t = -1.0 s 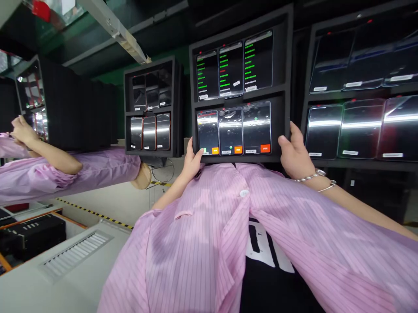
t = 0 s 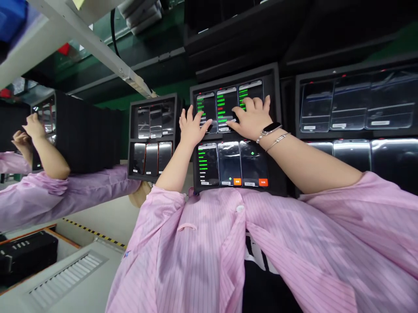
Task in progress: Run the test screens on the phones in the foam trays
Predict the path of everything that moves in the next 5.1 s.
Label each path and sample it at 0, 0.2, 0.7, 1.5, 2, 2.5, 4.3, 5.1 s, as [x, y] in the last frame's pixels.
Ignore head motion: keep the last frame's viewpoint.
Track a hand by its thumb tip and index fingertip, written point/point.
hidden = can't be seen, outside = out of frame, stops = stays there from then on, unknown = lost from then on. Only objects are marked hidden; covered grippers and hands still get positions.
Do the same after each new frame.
left hand: [212, 121]/[203, 113] [213, 113]/[203, 106] [211, 125]/[204, 120] [213, 124]/[200, 110] [211, 124]/[198, 112] [207, 125]/[199, 113] [198, 166]/[195, 156] [229, 137]/[224, 123]
right hand: [227, 121]/[232, 110] [226, 114]/[233, 101] [225, 133]/[229, 118] [235, 125]/[230, 111] [221, 134]/[220, 121] [217, 133]/[221, 120] [272, 157]/[278, 140] [251, 125]/[245, 116]

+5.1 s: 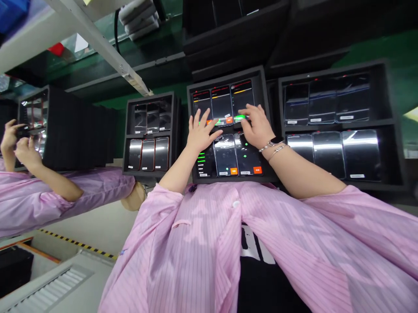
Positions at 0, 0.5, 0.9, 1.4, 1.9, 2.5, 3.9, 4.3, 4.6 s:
left hand: [222, 132]/[218, 119] [208, 122]/[202, 115] [202, 119]/[196, 113] [213, 155]/[209, 144] [206, 176]/[207, 169] [207, 174]/[197, 158] [208, 157]/[194, 140] [207, 129]/[194, 116] [207, 130]/[194, 117]

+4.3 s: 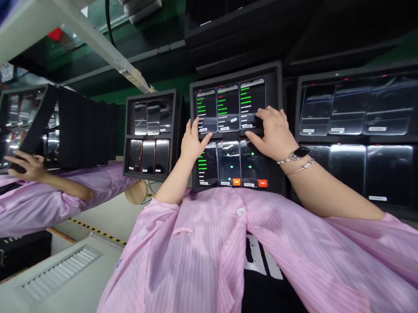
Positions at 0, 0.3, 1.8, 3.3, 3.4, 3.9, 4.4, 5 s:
black foam tray with six phones: [235, 134] [235, 134] [234, 128] [285, 128] [307, 132] [395, 128] [351, 123] [354, 133]
left hand: [212, 133]/[198, 117] [211, 134]/[197, 118] [186, 158]/[197, 160] [213, 195]/[213, 161] [227, 192]/[228, 160] [298, 186]/[290, 171] [298, 186]/[286, 168] [220, 149]/[219, 134]
right hand: [246, 133]/[252, 113] [243, 123]/[248, 105] [286, 151]/[278, 143] [343, 176]/[327, 174] unknown

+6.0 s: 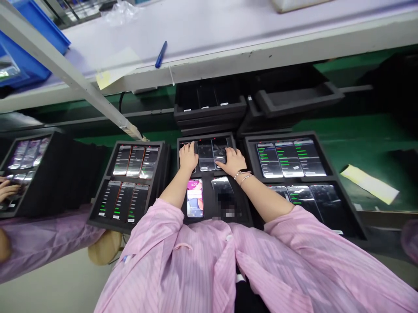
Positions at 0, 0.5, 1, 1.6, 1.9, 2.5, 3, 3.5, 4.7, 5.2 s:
left hand: [192, 154]/[191, 142] [219, 158]/[219, 149] [216, 159]/[218, 151] [190, 219]/[189, 208] [193, 199]/[190, 189] [199, 145]/[192, 136] [189, 200]/[181, 187] [186, 198]/[177, 187] [191, 206]/[181, 192] [203, 208]/[190, 189]

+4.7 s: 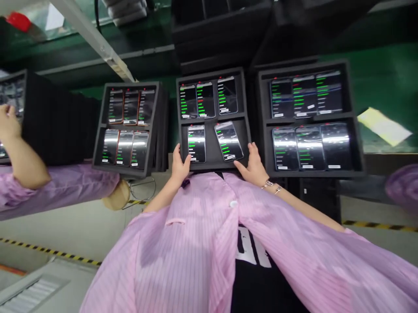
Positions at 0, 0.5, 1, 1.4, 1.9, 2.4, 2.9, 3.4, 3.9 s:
left hand: [189, 155]/[179, 144] [201, 156]/[188, 140] [201, 157]/[192, 145] [202, 163]/[196, 150] [202, 153]/[196, 140] [185, 82]/[175, 69] [200, 157]/[191, 142] [201, 155]/[194, 141] [196, 122]/[184, 110]
right hand: [234, 163]/[248, 144] [229, 157]/[237, 140] [229, 159]/[233, 145] [225, 164]/[228, 151] [223, 149]/[226, 138] [211, 83]/[222, 73] [225, 158]/[225, 143] [220, 159]/[223, 142] [218, 124]/[223, 105]

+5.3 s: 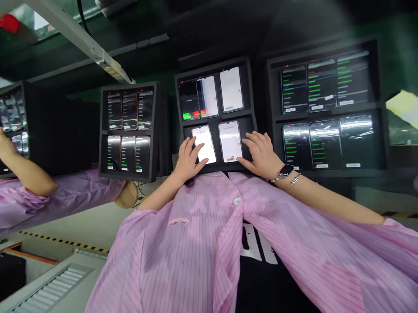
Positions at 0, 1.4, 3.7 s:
left hand: [206, 159]/[202, 144] [196, 116]/[187, 106] unknown
right hand: [238, 158]/[240, 140] [233, 115]/[236, 101] [234, 147]/[237, 133]

